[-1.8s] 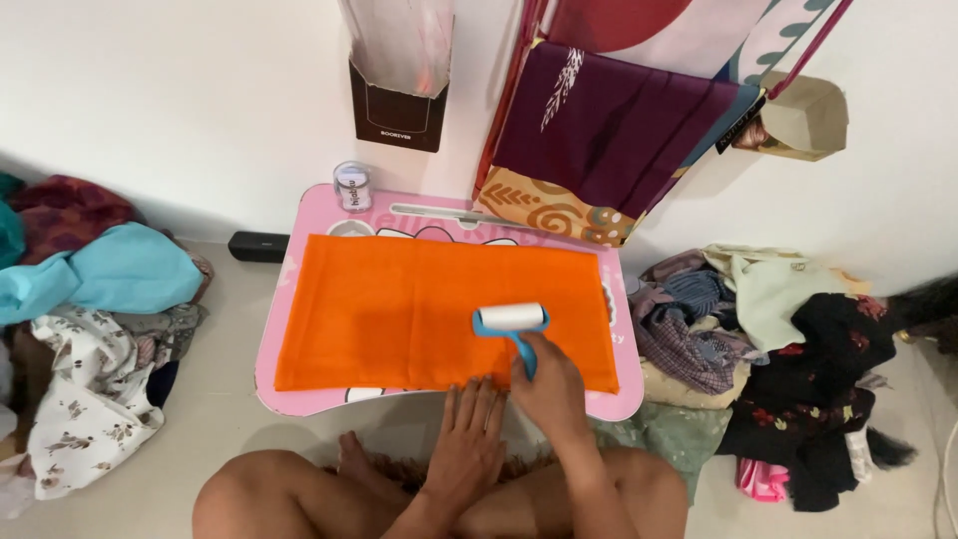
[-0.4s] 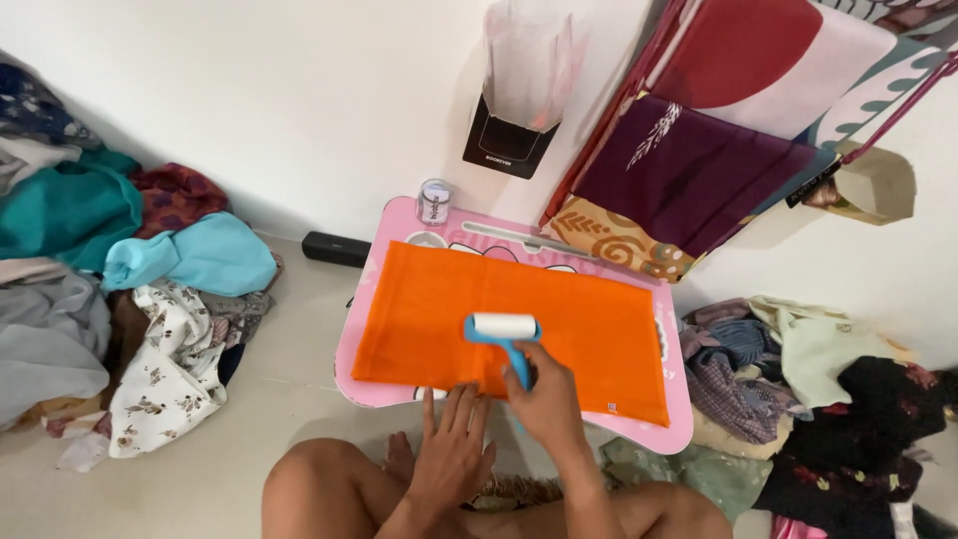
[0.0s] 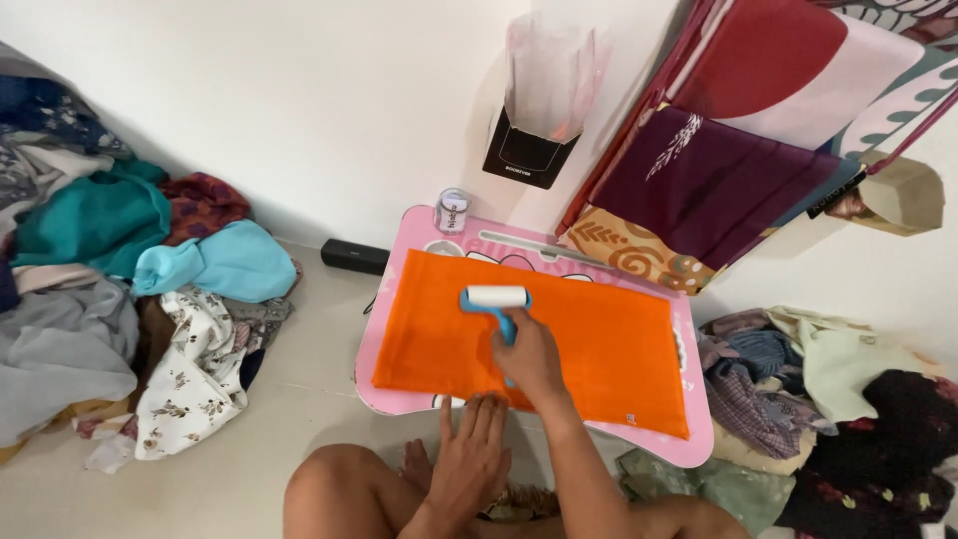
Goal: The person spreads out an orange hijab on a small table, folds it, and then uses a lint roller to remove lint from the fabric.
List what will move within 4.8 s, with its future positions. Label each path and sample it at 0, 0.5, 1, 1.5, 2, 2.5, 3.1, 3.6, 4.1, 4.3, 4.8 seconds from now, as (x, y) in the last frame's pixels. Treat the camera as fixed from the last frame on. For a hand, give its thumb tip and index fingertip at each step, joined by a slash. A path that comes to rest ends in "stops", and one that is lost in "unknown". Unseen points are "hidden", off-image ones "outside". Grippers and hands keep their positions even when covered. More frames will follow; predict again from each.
blue lint roller: (495, 305) (473, 367) (451, 279) (413, 292) (458, 323) (404, 313) (404, 313) (409, 347) (420, 266) (450, 342) (453, 264)
left hand: (504, 451)/(502, 399) (473, 440)/(460, 393) (455, 430)/(432, 384) (431, 437)/(406, 379) (437, 437)/(406, 381) (426, 433)/(407, 383) (417, 435)/(407, 386) (418, 431)/(404, 386) (419, 434)/(406, 383) (447, 440)/(426, 383) (447, 440)/(438, 388)
right hand: (499, 333)/(498, 318) (476, 401)/(482, 380) (453, 300)/(455, 288) (421, 318)/(420, 306) (495, 336)/(477, 320) (439, 324)/(422, 309) (414, 337)/(417, 341) (417, 379)/(424, 368) (427, 287)/(435, 294) (455, 372)/(458, 362) (454, 283)/(463, 278)

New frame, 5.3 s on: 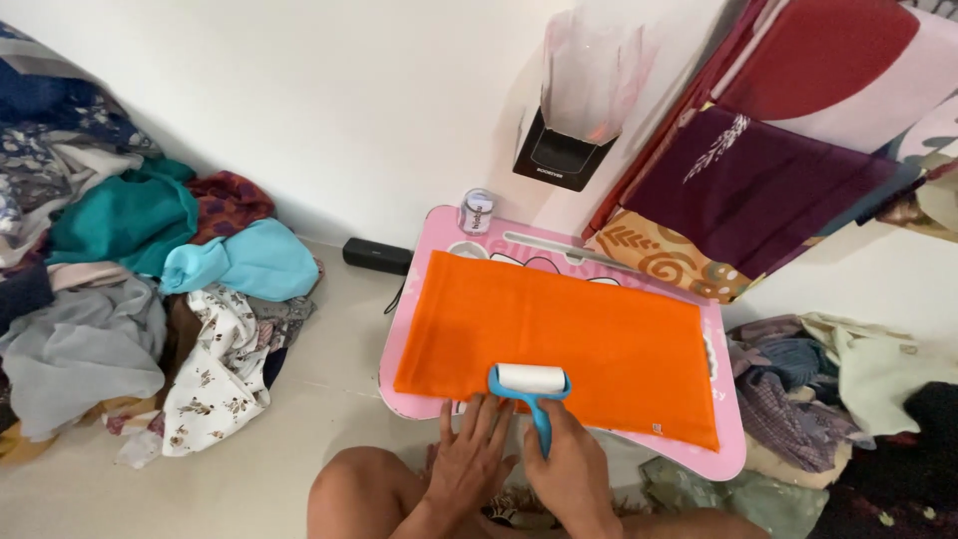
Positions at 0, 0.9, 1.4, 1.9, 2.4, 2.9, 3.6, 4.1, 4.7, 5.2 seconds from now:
blue lint roller: (530, 389) (571, 394) (574, 303) (613, 354) (660, 382) (659, 305) (695, 344) (761, 333) outside outside
left hand: (512, 460)/(508, 402) (547, 468)/(551, 412) (547, 461)/(547, 408) (591, 450)/(596, 423) (620, 456)/(633, 423) (620, 457)/(634, 426) (610, 472)/(625, 426) (637, 447)/(626, 416) (649, 444)/(646, 421) (550, 426)/(520, 384)
right hand: (526, 427)/(537, 399) (575, 432)/(582, 411) (575, 326)/(579, 322) (616, 383)/(617, 370) (666, 416)/(667, 396) (663, 325)/(665, 314) (697, 369)/(699, 355) (775, 364)/(775, 342) outside (927, 365)/(948, 352)

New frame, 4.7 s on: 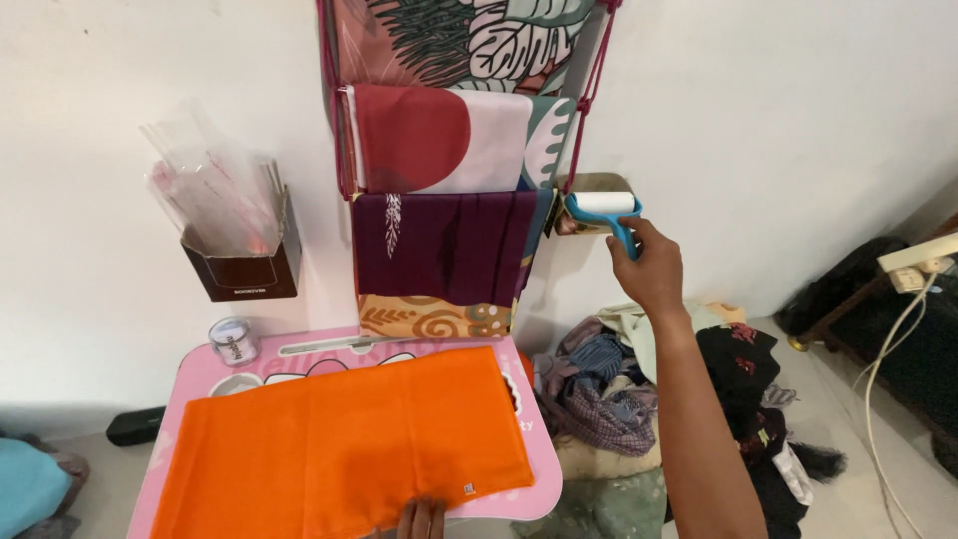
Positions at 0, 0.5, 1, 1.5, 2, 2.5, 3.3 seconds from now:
folded orange hijab: (349, 446) (349, 446) (352, 453) (350, 460) (360, 464) (357, 484) (355, 513)
left hand: (450, 509)/(449, 483) outside/(287, 512) outside outside outside outside (55, 534)/(81, 519)
right hand: (608, 245)/(615, 226) (600, 342)/(607, 326) (485, 484)/(491, 443) (501, 504)/(507, 457) (514, 523)/(507, 489) (536, 519)/(519, 506) (567, 429)/(567, 426)

